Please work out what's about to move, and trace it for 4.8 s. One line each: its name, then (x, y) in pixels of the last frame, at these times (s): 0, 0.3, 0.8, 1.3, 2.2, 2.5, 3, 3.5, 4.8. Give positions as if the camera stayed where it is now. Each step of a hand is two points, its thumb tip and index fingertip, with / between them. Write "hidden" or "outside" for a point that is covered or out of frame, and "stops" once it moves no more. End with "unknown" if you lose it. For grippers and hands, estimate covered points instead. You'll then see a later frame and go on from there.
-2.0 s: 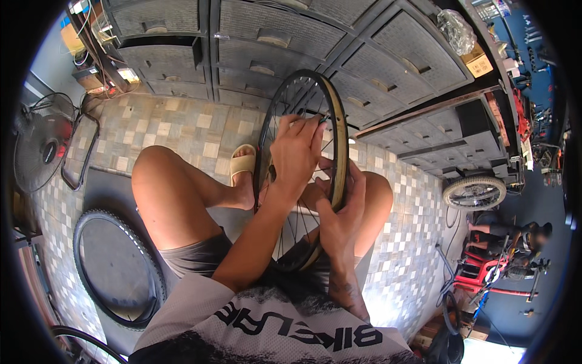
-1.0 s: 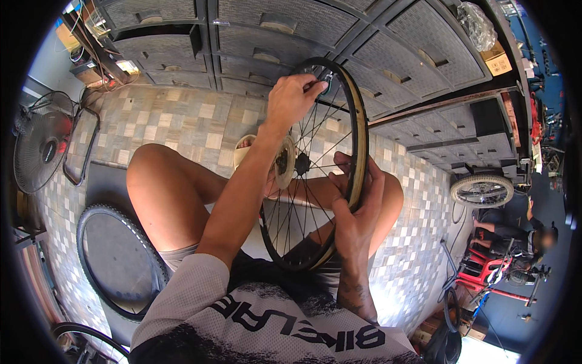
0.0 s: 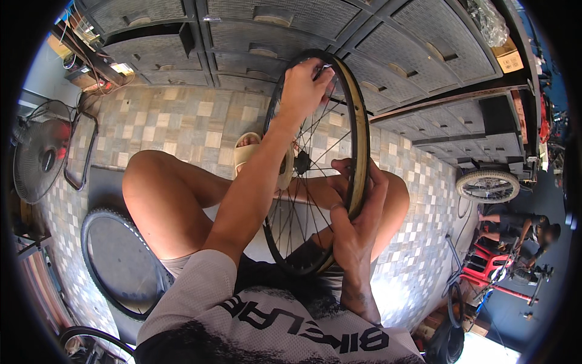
black spoked bicycle wheel: (312, 162) (310, 164) (295, 167) (294, 166) (304, 163) (304, 164) (305, 164) (305, 164) (308, 180)
small teal spoke wrench: (321, 72) (322, 78) (321, 71) (316, 70) (321, 74) (322, 75) (320, 72) (314, 76) (340, 123)
left hand: (334, 71)/(331, 76) (316, 71)/(328, 81) (326, 76)/(316, 73) (328, 72)/(322, 75) (328, 75)/(322, 75) (328, 72)/(328, 78) (330, 69)/(327, 75) (310, 66)/(315, 70) (339, 115)/(343, 112)
right hand: (341, 210)/(361, 160) (339, 202)/(362, 158) (339, 198)/(361, 150) (338, 192)/(361, 146) (340, 193)/(364, 149) (340, 192)/(364, 149) (337, 193)/(362, 148) (335, 194)/(358, 146) (356, 158)/(377, 111)

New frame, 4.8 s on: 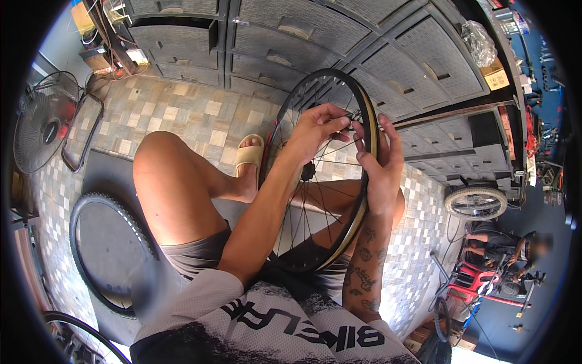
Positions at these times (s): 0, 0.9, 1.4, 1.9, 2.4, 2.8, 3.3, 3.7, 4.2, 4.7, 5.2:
black spoked bicycle wheel: (317, 171) (321, 166) (324, 162) (324, 160) (324, 162) (323, 163) (324, 163) (322, 162) (323, 163) (319, 161) (318, 165)
small teal spoke wrench: (346, 126) (336, 91) (339, 95) (337, 90) (332, 91) (330, 90) (333, 89) (333, 88) (339, 90) (340, 111) (346, 115)
left hand: (346, 119)/(349, 116) (334, 91)/(334, 89) (334, 92)/(339, 91) (343, 93)/(342, 96) (336, 91)/(332, 92) (334, 86)/(331, 88) (338, 92)/(334, 94) (337, 91)/(331, 89) (340, 89)/(334, 89) (346, 119)/(340, 110) (343, 116)/(343, 113)
right hand: (361, 153)/(380, 115) (363, 153)/(382, 118) (366, 156)/(382, 120) (364, 152)/(381, 116) (361, 150)/(379, 114) (362, 151)/(379, 115) (361, 152)/(379, 116) (360, 151)/(378, 115) (361, 150)/(381, 114) (335, 215)/(377, 177) (353, 179)/(382, 139)

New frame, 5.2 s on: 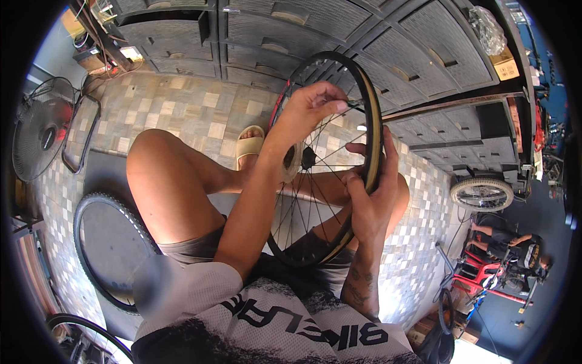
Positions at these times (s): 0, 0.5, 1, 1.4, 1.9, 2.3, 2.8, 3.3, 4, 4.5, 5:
small teal spoke wrench: (346, 104) (336, 82) (339, 85) (340, 83) (342, 84) (343, 84) (344, 82) (343, 82) (337, 81) stops
left hand: (343, 105)/(344, 102) (328, 80)/(329, 81) (333, 78)/(337, 80) (334, 76)/(338, 76) (338, 76)/(350, 79) (339, 74)/(350, 77) (341, 73)/(352, 75) (344, 77)/(351, 76) (343, 80)/(332, 75) (342, 83)/(339, 83) (345, 82)/(340, 84)

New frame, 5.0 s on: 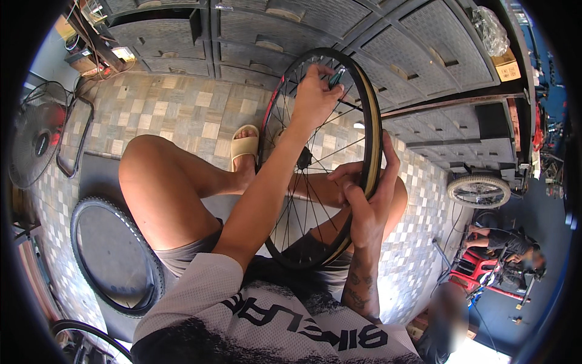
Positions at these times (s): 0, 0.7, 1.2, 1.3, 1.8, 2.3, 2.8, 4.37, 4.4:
small teal spoke wrench: (334, 80) (331, 82) (332, 83) (333, 84) (336, 80) (332, 79) (332, 78) (314, 71) (314, 71)
left hand: (343, 82)/(337, 83) (332, 74)/(334, 82) (332, 78)/(335, 85) (331, 77)/(334, 83) (333, 77)/(333, 78) (335, 79)/(332, 78) (333, 77)/(330, 79) (311, 70)/(310, 70) (311, 69)/(311, 69)

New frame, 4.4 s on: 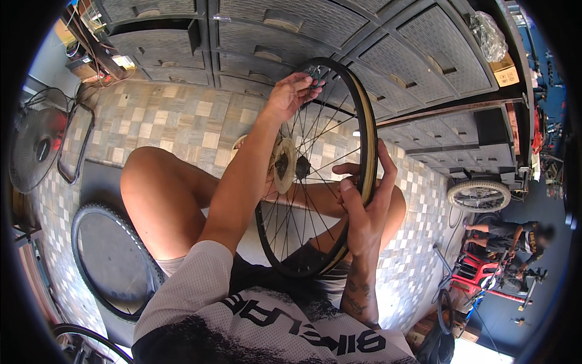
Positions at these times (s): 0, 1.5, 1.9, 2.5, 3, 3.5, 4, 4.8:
small teal spoke wrench: (313, 77) (313, 71) (318, 76) (312, 82) (329, 89) stops
left hand: (310, 76)/(309, 75) (320, 71)/(318, 76) (331, 76)/(329, 85) (315, 82)/(315, 86) (325, 86)/(329, 92) (330, 90)/(329, 89) (340, 90)/(336, 88) (336, 91)/(332, 87)
right hand: (347, 181)/(378, 143) (342, 187)/(376, 148) (316, 238)/(362, 203) (333, 167)/(364, 116) (346, 171)/(376, 122) stops

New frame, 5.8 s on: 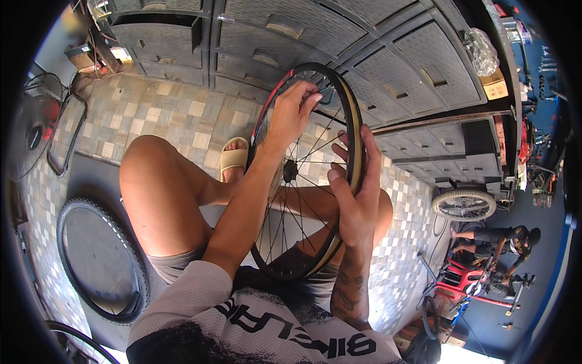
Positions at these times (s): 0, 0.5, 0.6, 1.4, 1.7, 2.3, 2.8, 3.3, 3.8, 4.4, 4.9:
small teal spoke wrench: (323, 94) (323, 86) (319, 81) (315, 87) (314, 86) (313, 85) (314, 87) (307, 82) stops
left hand: (318, 96)/(315, 90) (322, 92)/(317, 85) (317, 79)/(311, 74) (313, 85)/(311, 85) (308, 84)/(311, 83) (313, 78)/(321, 79) (313, 80)/(322, 82) (318, 80)/(318, 79) (318, 83)/(317, 87) (304, 80)/(307, 82) (308, 82)/(312, 82)
right hand: (336, 174)/(367, 130) (339, 175)/(368, 132) (342, 175)/(371, 133) (343, 177)/(373, 135) (341, 179)/(372, 135) (343, 182)/(371, 138) (344, 183)/(372, 138) (342, 178)/(370, 135) stops

